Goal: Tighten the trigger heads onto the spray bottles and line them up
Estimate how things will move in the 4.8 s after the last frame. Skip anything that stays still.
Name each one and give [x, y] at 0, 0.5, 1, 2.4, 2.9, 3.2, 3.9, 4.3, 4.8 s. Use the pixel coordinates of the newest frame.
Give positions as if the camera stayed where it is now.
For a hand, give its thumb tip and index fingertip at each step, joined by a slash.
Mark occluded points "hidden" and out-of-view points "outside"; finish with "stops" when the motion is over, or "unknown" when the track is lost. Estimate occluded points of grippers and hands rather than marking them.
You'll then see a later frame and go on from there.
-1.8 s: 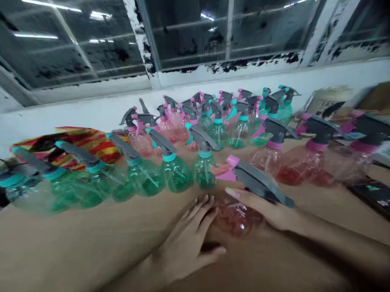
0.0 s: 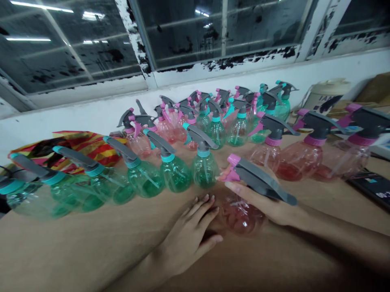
pink spray bottle with grey trigger head: [246, 202] [246, 201] [245, 200] [247, 208] [247, 208] [248, 212] [247, 224] [251, 221] [250, 186]
left hand: [224, 240]/[219, 210] [223, 240]/[220, 210] [222, 239]/[220, 210] [224, 241]/[219, 209] [230, 260]/[217, 208] [231, 278]/[218, 209] [231, 276]/[218, 208] [233, 273]/[219, 208] [233, 269]/[220, 207]
right hand: [228, 185]/[227, 184] [229, 186]/[222, 173] [229, 188]/[227, 178] [229, 195]/[223, 181] [233, 193]/[231, 196] [231, 197]/[223, 194] [228, 229]/[216, 187] [243, 242]/[237, 189] [248, 194]/[252, 174]

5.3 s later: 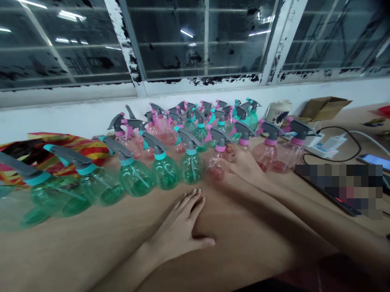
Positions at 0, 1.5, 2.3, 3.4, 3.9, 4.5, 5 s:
pink spray bottle with grey trigger head: [243, 143] [252, 160] [220, 220] [200, 234] [193, 234] [192, 228] [191, 225]
left hand: [216, 245]/[206, 200] [208, 232]/[204, 198] [219, 248]/[202, 199] [208, 262]/[192, 215] [207, 262]/[192, 212] [204, 262]/[190, 219] [203, 260]/[189, 217]
right hand: [216, 158]/[221, 149] [245, 163]/[255, 154] [208, 234]/[221, 206] [193, 212]/[179, 204] [183, 207]/[192, 213] [190, 208]/[186, 207] [188, 214]/[175, 199]

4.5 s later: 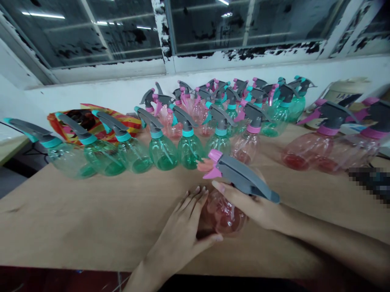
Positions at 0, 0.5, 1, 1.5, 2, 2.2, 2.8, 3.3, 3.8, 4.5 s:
pink spray bottle with grey trigger head: [232, 201] [232, 200] [233, 199] [232, 199] [233, 190] [233, 189] [233, 187] [233, 187] [236, 191] [235, 188]
right hand: [217, 185]/[212, 183] [214, 190]/[202, 173] [211, 185]/[218, 189] [216, 184]/[211, 179] [218, 173]/[213, 170] [218, 171]/[218, 177] [218, 172]/[209, 165] [217, 173]/[207, 164] [219, 171]/[220, 180] [218, 173]/[210, 165]

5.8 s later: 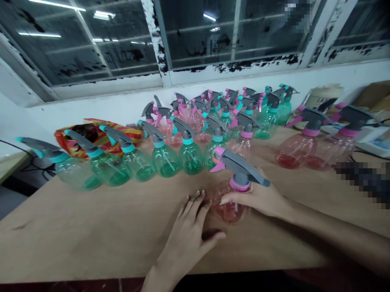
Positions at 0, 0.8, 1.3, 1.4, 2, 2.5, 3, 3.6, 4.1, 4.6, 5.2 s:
pink spray bottle with grey trigger head: [235, 192] [254, 192] [297, 177] [296, 166] [270, 141] stops
pink spray bottle with grey trigger head: [303, 142] [303, 142] [303, 142] [303, 142] [303, 142] [303, 142] [296, 135] [315, 156] [255, 202] [237, 206] [249, 191]
left hand: [221, 234]/[211, 201] [218, 230]/[210, 201] [214, 226]/[210, 199] [213, 226]/[210, 198] [219, 227]/[219, 196] [239, 227]/[238, 194] [241, 221]/[243, 189] [246, 223]/[253, 190] [252, 236]/[232, 190] [243, 241]/[222, 201] [230, 236]/[221, 194]
right hand: [217, 196]/[220, 181] [250, 199]/[251, 175] [295, 180]/[294, 161] [293, 171]/[292, 155] [267, 138]/[275, 133] [307, 138]/[309, 139] [294, 135]/[315, 127] [310, 158]/[327, 148] [262, 219]/[272, 195] unknown

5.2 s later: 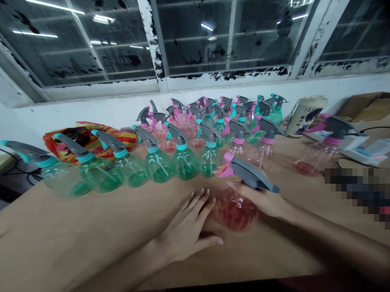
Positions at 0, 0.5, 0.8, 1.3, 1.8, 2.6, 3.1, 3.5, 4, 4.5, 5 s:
pink spray bottle with grey trigger head: [241, 199] [237, 192] [235, 185] [235, 178] [237, 178] [235, 183] stops
left hand: [223, 244]/[215, 201] [222, 237]/[217, 203] [220, 233]/[216, 202] [215, 227]/[212, 197] unknown
right hand: [230, 182]/[220, 176] [225, 176]/[227, 186] [222, 173]/[217, 173] [223, 168]/[217, 169] [222, 166]/[219, 168] [221, 175]/[217, 173] [220, 174]/[217, 171] [220, 171]/[225, 179] [220, 170]/[217, 167] [221, 170]/[221, 172] [221, 171]/[221, 175]

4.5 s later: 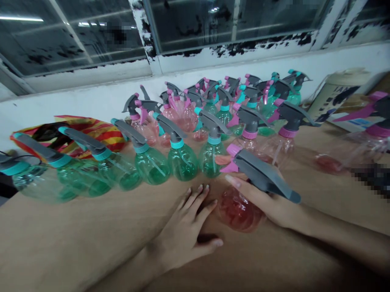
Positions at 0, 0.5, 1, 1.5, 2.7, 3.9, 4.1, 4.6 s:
pink spray bottle with grey trigger head: [246, 195] [249, 198] [248, 198] [248, 198] [252, 209] [338, 152] [327, 142] [323, 136]
left hand: [222, 246]/[217, 204] [221, 246]/[216, 203] [221, 244]/[216, 203] [221, 244]/[217, 203] [222, 244]/[216, 202] [253, 259]/[256, 220] [249, 255]/[260, 220] [250, 248]/[264, 214]
right hand: [228, 179]/[227, 180] [228, 182]/[228, 184] [228, 184]/[221, 168] [230, 183]/[231, 185] [235, 218]/[232, 172] [336, 150]/[340, 139] [325, 141]/[329, 132] [333, 140]/[340, 126]

